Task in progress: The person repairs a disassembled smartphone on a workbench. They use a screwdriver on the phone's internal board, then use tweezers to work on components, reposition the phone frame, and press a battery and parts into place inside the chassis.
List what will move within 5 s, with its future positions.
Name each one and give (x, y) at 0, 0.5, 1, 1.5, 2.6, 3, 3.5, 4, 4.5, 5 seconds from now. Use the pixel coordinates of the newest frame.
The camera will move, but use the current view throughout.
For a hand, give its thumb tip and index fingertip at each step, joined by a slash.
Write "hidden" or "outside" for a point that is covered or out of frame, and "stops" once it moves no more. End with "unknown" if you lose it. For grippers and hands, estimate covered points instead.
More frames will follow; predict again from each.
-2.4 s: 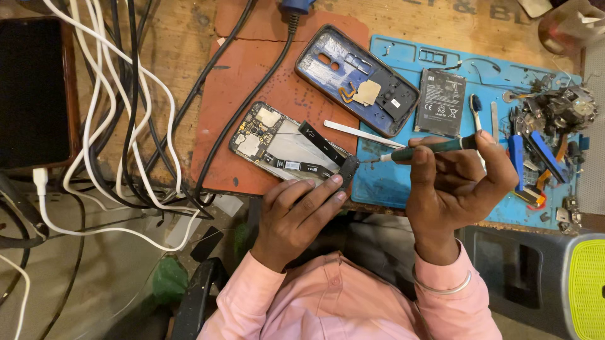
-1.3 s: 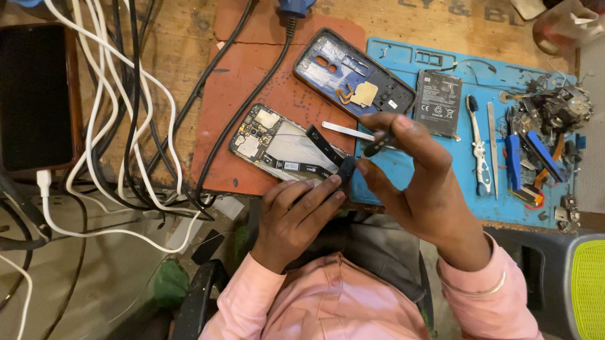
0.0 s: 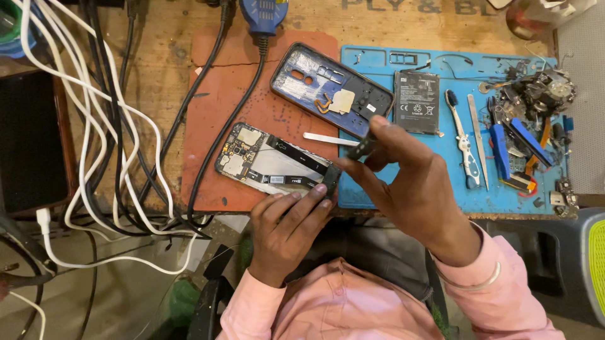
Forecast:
green precision screwdriver: (362, 149) (364, 150) (342, 154) (453, 89) (428, 98) (432, 94) (432, 77) (452, 92) (442, 97) (418, 99)
right hand: (350, 166)/(380, 107) (350, 164)/(379, 111) (347, 172)/(359, 138) (410, 108)/(508, 79) (398, 115)/(477, 86) (398, 110)/(461, 68) (406, 95)/(415, 69) (420, 108)/(437, 79) (410, 115)/(489, 83) (389, 120)/(462, 82)

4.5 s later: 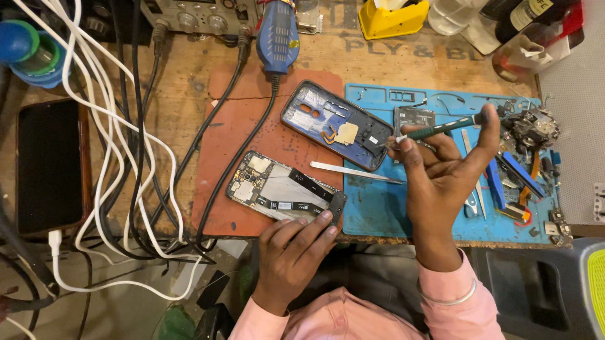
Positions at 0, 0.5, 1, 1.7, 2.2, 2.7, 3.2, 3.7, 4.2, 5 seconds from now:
green precision screwdriver: (438, 129) (415, 131) (420, 130) (389, 185) (383, 189) (383, 189) (383, 193) (359, 232) (364, 218) (361, 208)
left hand: (330, 237)/(334, 227) (331, 238)/(337, 227) (337, 240)/(336, 225) (332, 237)/(325, 228) (333, 237)/(323, 232) (333, 234)/(322, 233) (333, 235)/(322, 232) (324, 241)/(321, 229) (328, 227)/(325, 217) (328, 250)/(320, 223)
right hand: (409, 145)/(481, 118) (389, 150)/(455, 117) (391, 148)/(464, 112) (368, 204)/(428, 154) (362, 210)/(417, 157) (362, 210)/(417, 158) (360, 214)/(419, 164) (343, 236)/(378, 218) (349, 224)/(385, 201) (345, 219)/(381, 183)

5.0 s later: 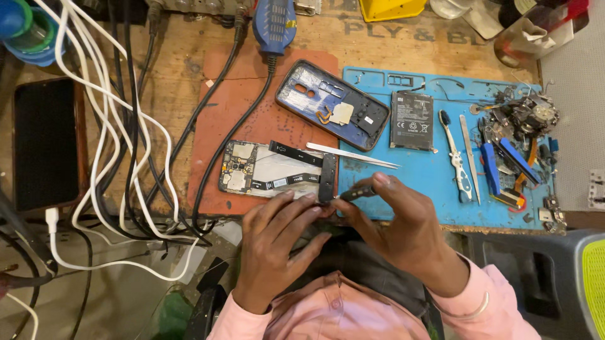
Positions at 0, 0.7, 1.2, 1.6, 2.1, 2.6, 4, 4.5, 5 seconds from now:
green precision screwdriver: (356, 193) (338, 201) (348, 178) (336, 199) (436, 132) (416, 128) (377, 147) (376, 147) (383, 146)
left hand: (324, 235)/(316, 208) (312, 235)/(312, 216) (314, 234)/(313, 214) (317, 232)/(314, 213) (330, 235)/(325, 205) (335, 235)/(329, 204) (337, 231)/(332, 201) (366, 235)/(319, 174) (361, 231)/(317, 177)
right hand: (341, 205)/(375, 166) (333, 214)/(348, 175) (336, 204)/(370, 159) (328, 212)/(345, 173) (405, 139)/(483, 126) (389, 139)/(449, 120) (353, 168)/(413, 127) (353, 166)/(411, 128) (358, 166)/(422, 128)

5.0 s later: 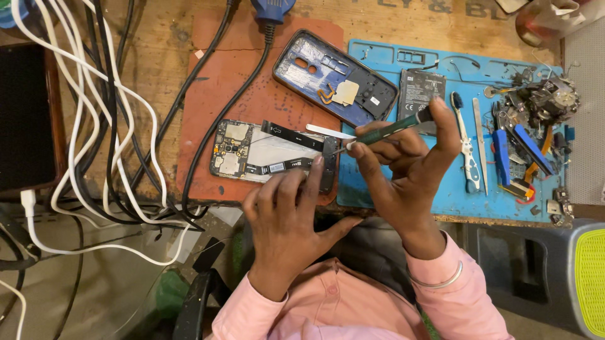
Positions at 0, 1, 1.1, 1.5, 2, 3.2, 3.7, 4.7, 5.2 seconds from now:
green precision screwdriver: (388, 130) (356, 130) (348, 132) (346, 141) (342, 135) (342, 130) (340, 138) (442, 95) (440, 100)
left hand: (359, 219)/(316, 161) (338, 224)/(319, 182) (337, 222)/(320, 182) (337, 221)/(320, 181) (334, 223)/(316, 182) (334, 217)/(319, 180) (334, 218)/(318, 178) (330, 219)/(315, 179) (333, 222)/(318, 183)
right hand: (360, 151)/(432, 113) (333, 147)/(371, 101) (332, 150)/(367, 105) (331, 158)/(355, 99) (329, 156)/(366, 109) (331, 157)/(361, 104) (334, 157)/(355, 116) (405, 105)/(488, 85) (406, 119)/(486, 85)

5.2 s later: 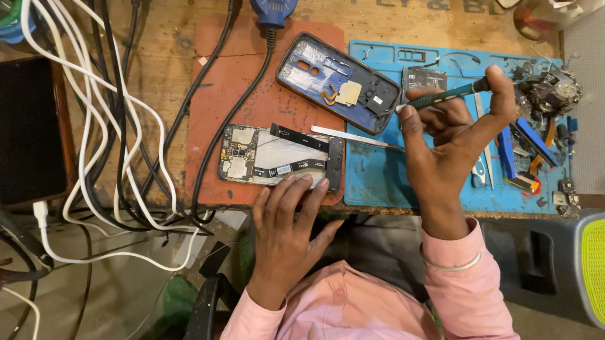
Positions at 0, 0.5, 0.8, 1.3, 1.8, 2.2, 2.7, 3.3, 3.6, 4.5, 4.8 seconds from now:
green precision screwdriver: (441, 96) (442, 97) (440, 96) (461, 99) (451, 97) (413, 132) (408, 131) (407, 131) (406, 131) (373, 128) (375, 123)
left hand: (339, 221)/(324, 184) (339, 221)/(324, 184) (338, 221)/(324, 184) (339, 220)/(326, 183) (340, 220)/(327, 182) (338, 219)/(325, 181) (339, 218)/(325, 180) (345, 217)/(323, 175) (346, 217)/(324, 175) (343, 214)/(335, 181) (343, 215)/(336, 183)
right hand: (408, 116)/(487, 79) (407, 114)/(483, 83) (406, 111)/(486, 80) (424, 122)/(505, 95) (424, 114)/(510, 83) (384, 144)/(457, 110) (379, 145)/(451, 108) (378, 146)/(449, 113) (376, 146)/(447, 114) (348, 144)/(394, 91) (356, 146)/(403, 88)

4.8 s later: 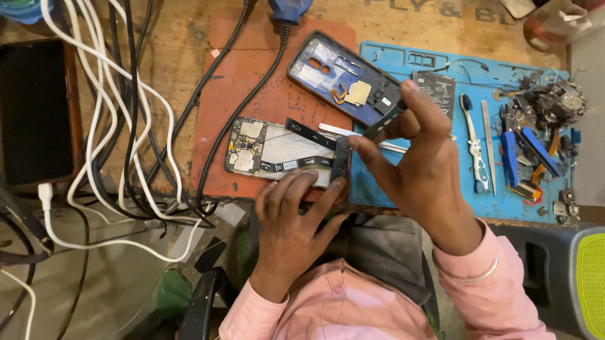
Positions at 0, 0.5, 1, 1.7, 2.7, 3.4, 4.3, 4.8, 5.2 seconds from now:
green precision screwdriver: (382, 124) (367, 130) (354, 125) (367, 132) (462, 106) (440, 103) (441, 120) (416, 143) (457, 79)
right hand: (361, 147)/(412, 91) (345, 151)/(387, 100) (332, 147)/(365, 93) (353, 155)/(386, 102) (427, 124)/(520, 98) (413, 115)/(482, 93) (418, 128)/(500, 103) (397, 153)/(467, 121) (439, 87)/(438, 70)

